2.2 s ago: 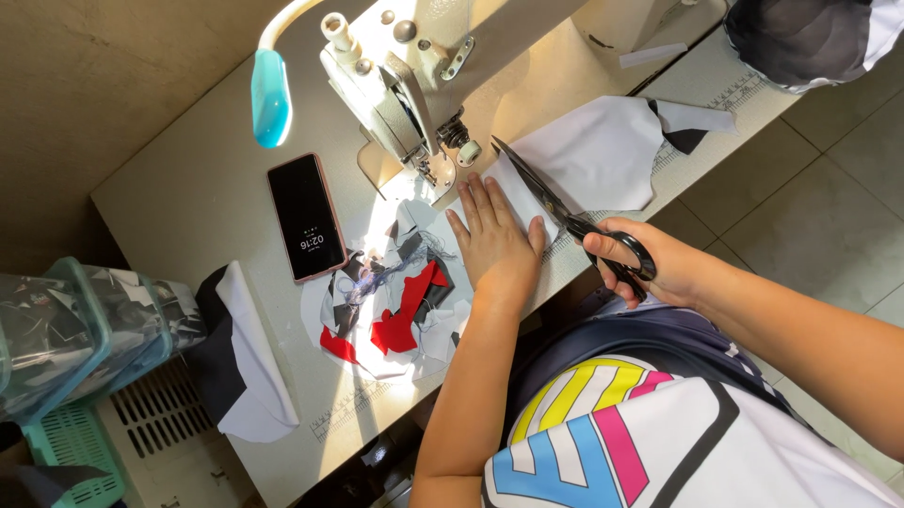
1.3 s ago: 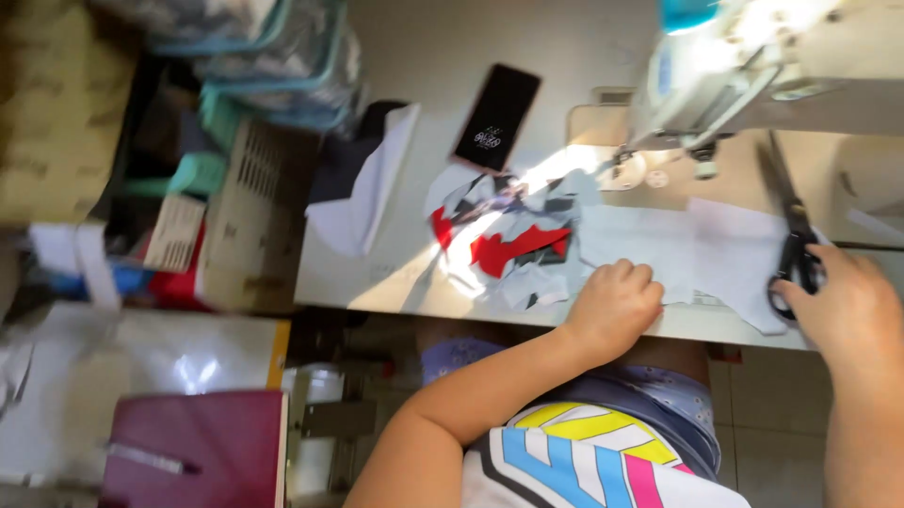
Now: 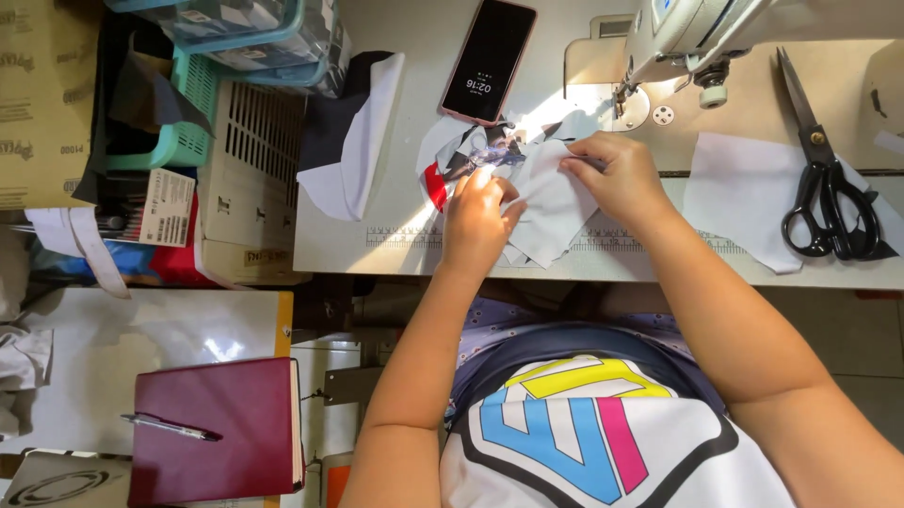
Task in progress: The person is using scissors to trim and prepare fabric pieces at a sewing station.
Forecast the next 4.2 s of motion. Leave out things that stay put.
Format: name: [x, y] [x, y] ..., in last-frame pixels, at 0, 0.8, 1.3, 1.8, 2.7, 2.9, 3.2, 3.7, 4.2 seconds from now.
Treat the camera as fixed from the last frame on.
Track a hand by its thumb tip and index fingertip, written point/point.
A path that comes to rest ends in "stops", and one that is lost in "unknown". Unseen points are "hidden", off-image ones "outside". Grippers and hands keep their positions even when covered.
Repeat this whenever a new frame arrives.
smartphone in pink case: [487, 61] [487, 61] [492, 58] [501, 128] [837, 252] outside outside outside outside
left hand: [525, 205]/[510, 197] [536, 233]/[511, 178] [519, 107]/[453, 56] [472, 182]/[505, 52] [558, 211]/[565, 144] [489, 163]/[463, 97] [457, 158]/[416, 99] [444, 153]/[419, 103] [442, 154]/[418, 107]
right hand: [567, 162]/[567, 152] [532, 215]/[537, 164] [577, 188]/[573, 153] [581, 195]/[593, 146] outside/[826, 215] outside outside outside outside

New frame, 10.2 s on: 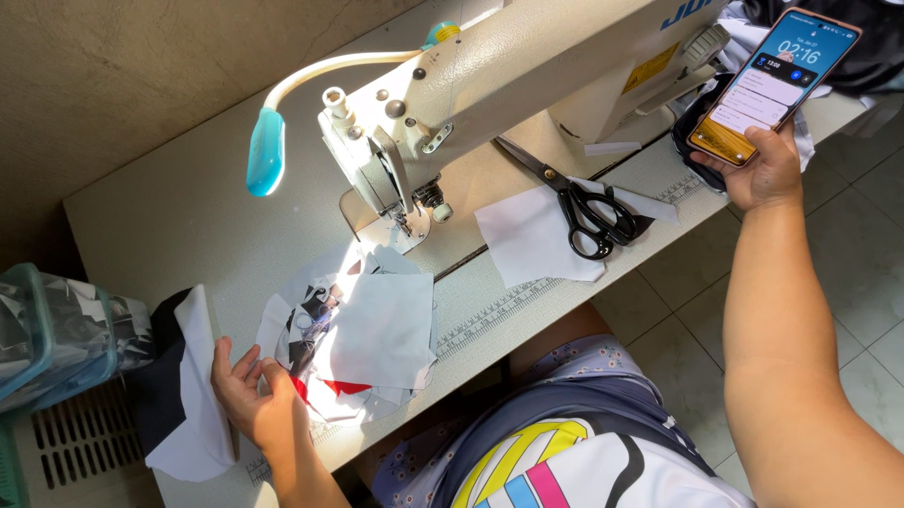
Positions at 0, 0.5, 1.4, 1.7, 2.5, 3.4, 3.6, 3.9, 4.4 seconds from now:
right hand: [748, 132]/[758, 89] [747, 132]/[759, 89] [750, 128]/[741, 95] [749, 130]/[750, 90] [744, 134]/[758, 90] [744, 134]/[756, 90] [742, 133]/[754, 90] [742, 135]/[756, 90] [748, 134]/[743, 90]

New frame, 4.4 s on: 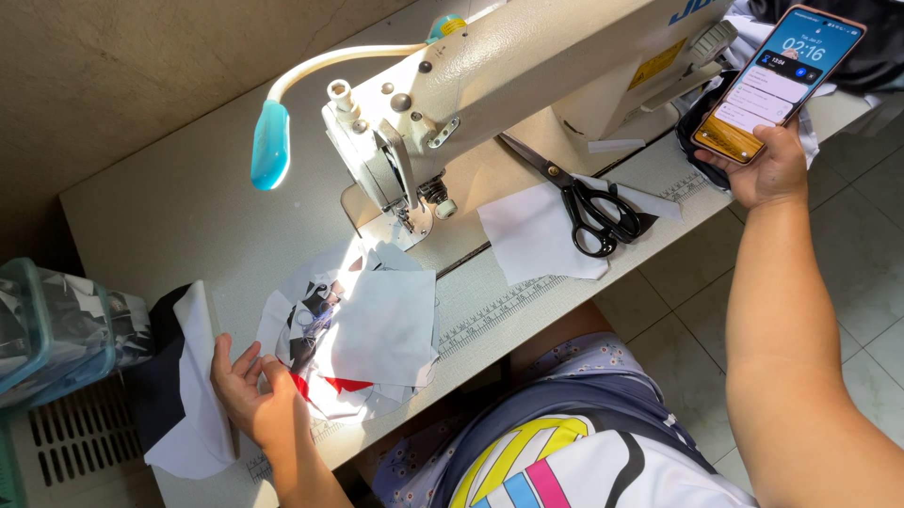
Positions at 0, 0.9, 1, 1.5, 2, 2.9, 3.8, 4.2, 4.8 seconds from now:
smartphone in pink case: [780, 85] [796, 90] [784, 88] hidden hidden [202, 175] stops
white fabric piece with curved edge: [530, 234] [530, 234] [530, 234] [530, 234] [530, 234] [530, 234] [530, 234] [528, 234] [511, 280]
left hand: [265, 364]/[221, 341] [263, 368]/[221, 343] [264, 370]/[221, 345] [264, 371]/[214, 352] [259, 372]/[213, 355] [244, 377]/[215, 359] [246, 379]/[230, 358] [473, 309]/[469, 301] [474, 307]/[470, 308]
right hand: [754, 133]/[749, 89] [821, 94]/[771, 100] [831, 77]/[797, 85] unknown

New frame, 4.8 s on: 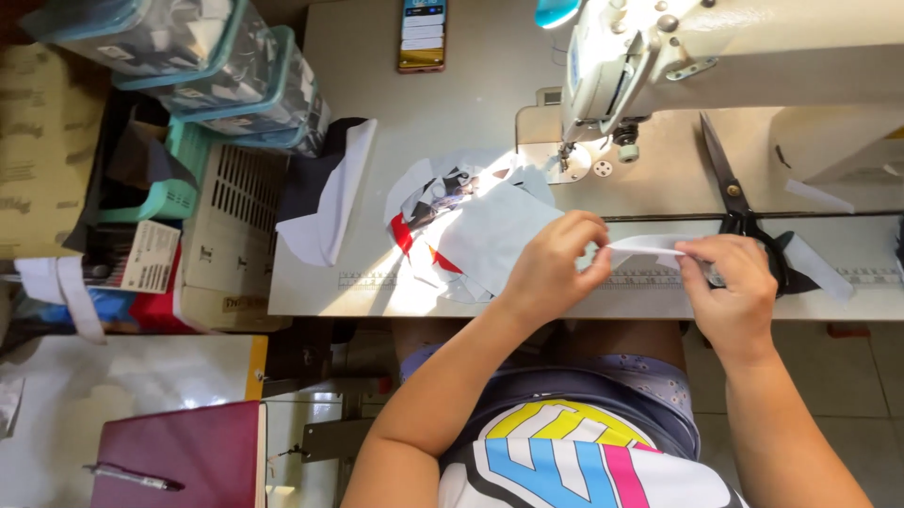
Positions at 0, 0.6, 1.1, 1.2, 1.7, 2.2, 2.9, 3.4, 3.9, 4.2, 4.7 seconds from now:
white fabric piece with curved edge: [644, 250] [439, 151] [468, 187] [466, 187] [523, 262] [489, 268] [501, 265] [499, 252] [541, 247] [560, 242] [566, 246]
left hand: [606, 246]/[601, 244] [386, 175]/[384, 172] [415, 227]/[414, 222] [411, 230]/[409, 226] [432, 227]/[430, 230] [440, 177]/[434, 175] [496, 240]/[478, 181] [436, 189]/[437, 170] [498, 237]/[511, 231] [480, 234]/[480, 230] [558, 269]/[546, 203]
right hand: [683, 253]/[678, 250] [507, 165]/[490, 163] [523, 193]/[504, 189] [518, 199]/[500, 196] [558, 224]/[532, 223] [506, 263]/[495, 265] [514, 241]/[506, 233] [530, 217]/[525, 212] [569, 213]/[563, 207] [593, 210]/[588, 203] [557, 219]/[552, 214]

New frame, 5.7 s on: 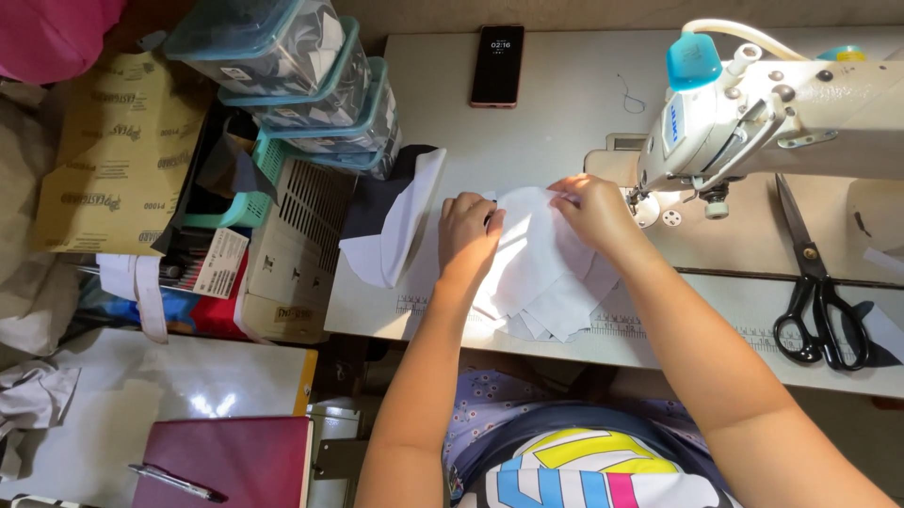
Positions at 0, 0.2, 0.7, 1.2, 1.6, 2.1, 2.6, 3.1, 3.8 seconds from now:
pale white squarish fabric piece: [562, 296] [562, 296] [562, 296] [562, 296] [562, 296] [562, 296] [611, 282] [606, 276] [601, 278]
white fabric piece with curved edge: [531, 240] [532, 235] [532, 231] [540, 241] [546, 240] [549, 240] [552, 229] [537, 238] [537, 238]
left hand: [500, 214]/[491, 215] [499, 206]/[489, 205] [536, 241]/[521, 203] [510, 203]/[507, 190] [520, 202]/[518, 201] [537, 218]/[530, 194] [578, 270]/[562, 231] [578, 316]/[570, 310] [557, 325]/[581, 320]
right hand: [554, 204]/[553, 192] [551, 197]/[547, 176] [543, 231]/[539, 201] [588, 247]/[584, 228] [594, 241]/[589, 226] [582, 245]/[579, 225] [643, 256]/[637, 240] [622, 264]/[623, 257] [621, 259]/[620, 254]

